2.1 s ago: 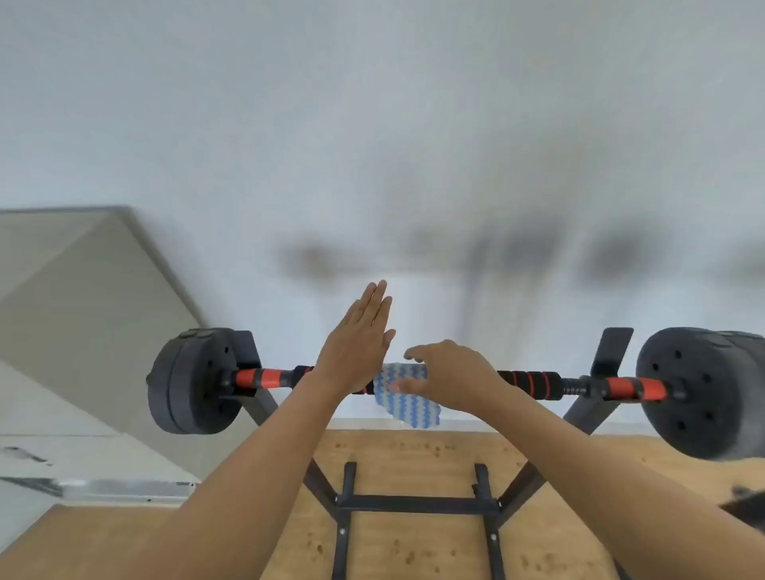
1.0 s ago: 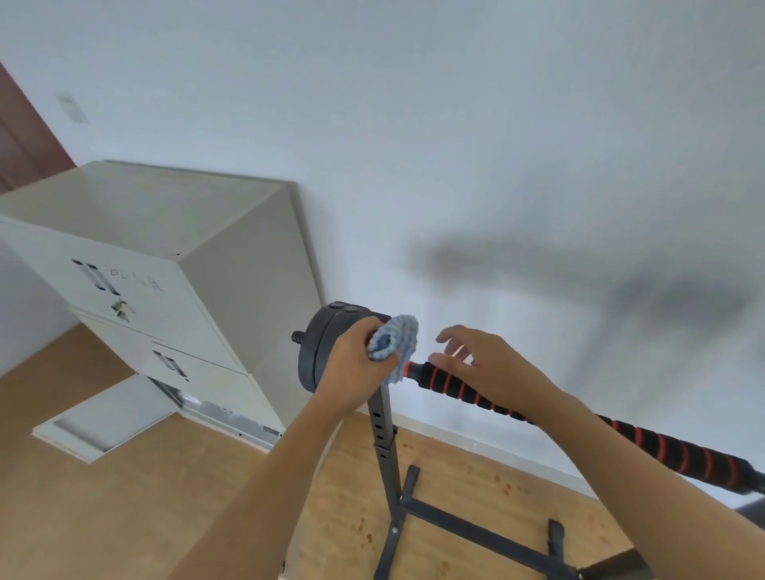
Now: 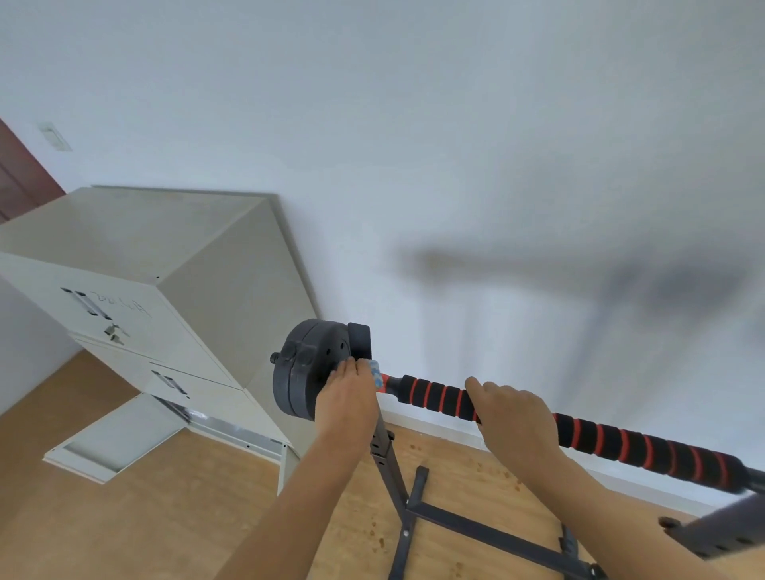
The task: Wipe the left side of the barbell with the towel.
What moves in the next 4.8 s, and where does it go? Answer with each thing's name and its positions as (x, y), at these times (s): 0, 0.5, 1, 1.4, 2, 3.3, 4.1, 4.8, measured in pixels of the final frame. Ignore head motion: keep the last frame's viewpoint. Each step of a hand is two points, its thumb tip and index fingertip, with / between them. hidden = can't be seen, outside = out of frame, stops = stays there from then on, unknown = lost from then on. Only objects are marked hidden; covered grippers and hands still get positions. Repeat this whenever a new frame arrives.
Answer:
blue and white zigzag towel: (374, 374) (390, 382) (409, 384) (374, 380) (365, 377) (397, 382) (405, 386) (389, 447)
black and red barbell: (532, 422) (535, 424) (545, 427) (541, 427) (544, 428) (547, 426) (559, 430) (520, 426)
left hand: (373, 381)/(361, 343) (374, 384)/(382, 371) (397, 393)/(404, 398) (368, 384)/(373, 387) (372, 379)/(364, 373) (382, 386)/(389, 377) (386, 391)/(406, 368) (368, 403)/(376, 407)
right hand: (491, 420)/(485, 407) (479, 424)/(478, 415) (480, 406)/(482, 402) (469, 415)/(474, 395) (479, 405)/(474, 401) (463, 406)/(465, 397) (479, 413)/(481, 401) (394, 435)/(398, 428)

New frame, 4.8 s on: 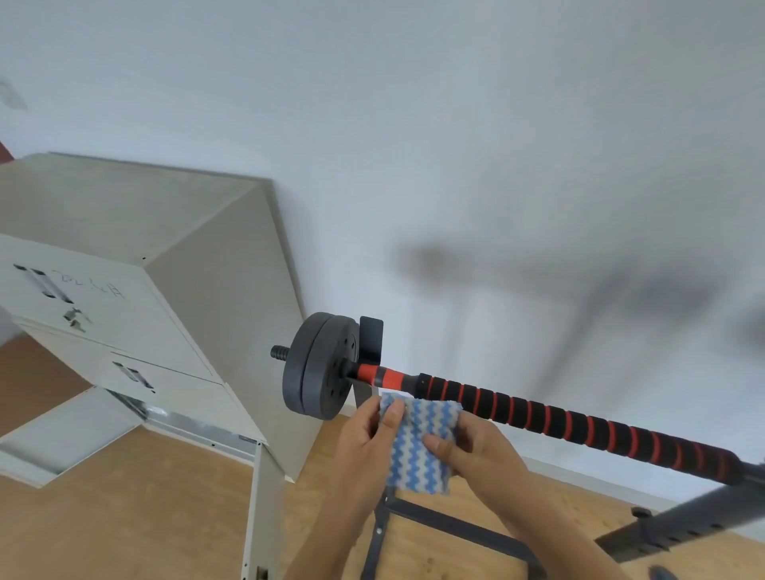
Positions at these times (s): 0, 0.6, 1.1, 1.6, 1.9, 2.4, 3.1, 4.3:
blue and white zigzag towel: (418, 442) (470, 343) (447, 357) (450, 362) (447, 362) (447, 367) stops
black and red barbell: (552, 421) (538, 416) (546, 415) (547, 410) (546, 408) (544, 409) (546, 409) (533, 403)
left hand: (398, 397)/(403, 401) (411, 408)/(416, 372) (413, 397)/(419, 381) (413, 388)/(411, 382) (418, 381)/(419, 377) (421, 387)/(416, 369) (419, 382)/(413, 381) (407, 376)/(409, 374)
right hand: (423, 430)/(424, 423) (471, 342)/(458, 351) (435, 358)/(440, 371) (455, 364)/(439, 363) (455, 364)/(437, 362) (452, 371)/(444, 375) (450, 365)/(442, 374) (445, 366)/(441, 375)

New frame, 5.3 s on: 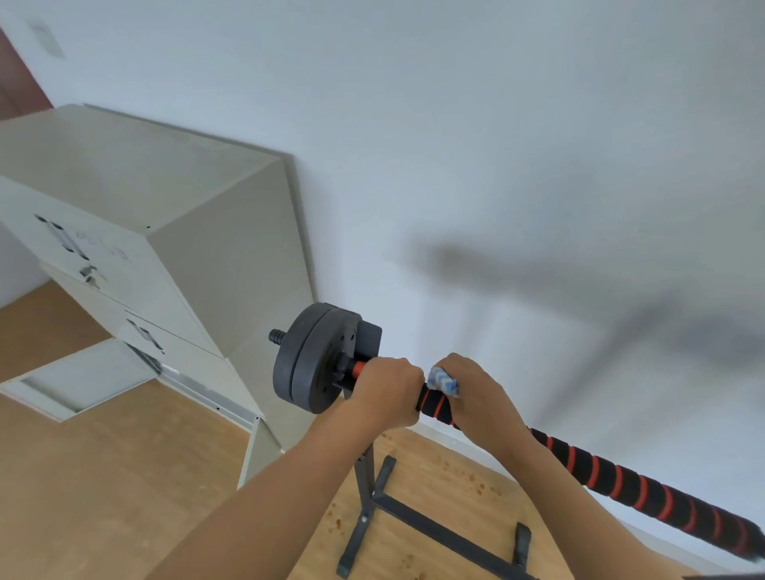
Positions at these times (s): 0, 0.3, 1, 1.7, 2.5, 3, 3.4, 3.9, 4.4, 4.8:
blue and white zigzag towel: (442, 381) (441, 391) (460, 391) (459, 399) (458, 396) (454, 396) (456, 390) (456, 390) (460, 394) (469, 383)
left hand: (406, 395)/(406, 390) (405, 394)/(404, 392) (415, 402)/(415, 395) (419, 403)/(419, 401) (433, 429)/(423, 410) (417, 408)/(415, 399) (418, 401)/(420, 402) (428, 397)/(425, 397) (429, 409)/(425, 396) (441, 407)/(438, 400)
right hand: (450, 386)/(435, 393) (447, 391)/(439, 394) (454, 390)/(446, 401) (472, 404)/(449, 401) (473, 399)/(447, 394) (468, 397)/(445, 392) (468, 392)/(455, 398) (467, 390)/(451, 393) (470, 394)/(455, 399) (466, 383)/(463, 396)

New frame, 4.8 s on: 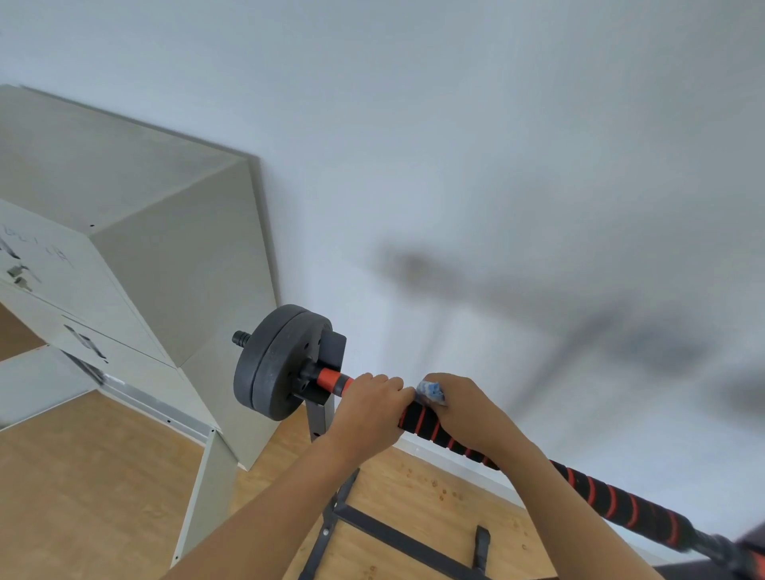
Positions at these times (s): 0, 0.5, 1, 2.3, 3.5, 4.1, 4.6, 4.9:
blue and white zigzag towel: (432, 392) (438, 402) (435, 400) (429, 404) (429, 412) (436, 415) (449, 406) (450, 414)
left hand: (404, 416)/(401, 409) (394, 422)/(395, 412) (392, 422)/(395, 420) (388, 412)/(396, 408) (400, 417)/(395, 413) (400, 412)/(401, 411) (400, 420)/(408, 417) (406, 422)/(412, 417)
right hand: (429, 392)/(426, 405) (437, 402)/(427, 409) (431, 403)/(432, 412) (432, 401)/(432, 410) (438, 410)/(429, 404) (443, 413)/(431, 413) (451, 408)/(454, 417) (455, 412)/(448, 420)

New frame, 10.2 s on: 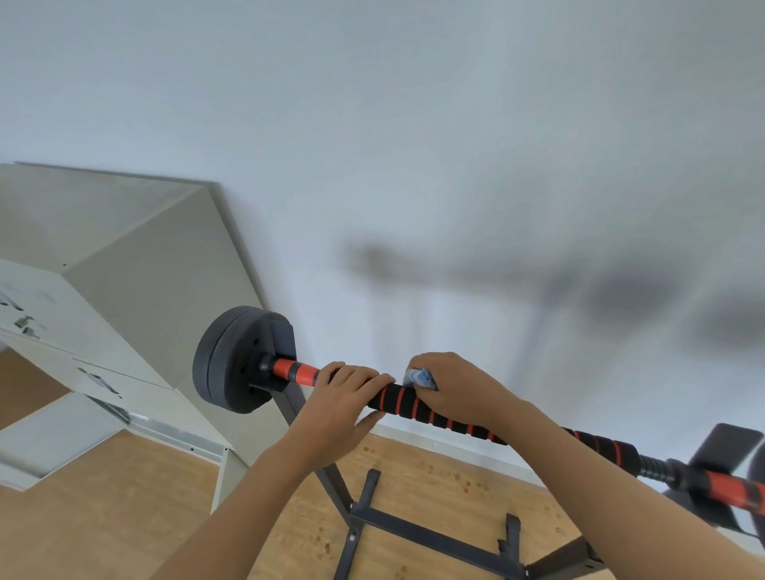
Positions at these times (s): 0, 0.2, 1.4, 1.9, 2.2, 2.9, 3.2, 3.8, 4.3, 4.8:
blue and white zigzag towel: (420, 379) (414, 380) (408, 391) (409, 386) (406, 389) (409, 385) (410, 392) (408, 397) (409, 387) (415, 397)
left hand: (383, 413)/(390, 380) (390, 414)/(387, 387) (387, 396)/(382, 394) (378, 405)/(384, 403) (383, 398)/(381, 398) (387, 399)/(380, 397) (387, 416)/(383, 399) (390, 419)/(377, 408) (382, 400)/(378, 396) (379, 416)/(374, 403)

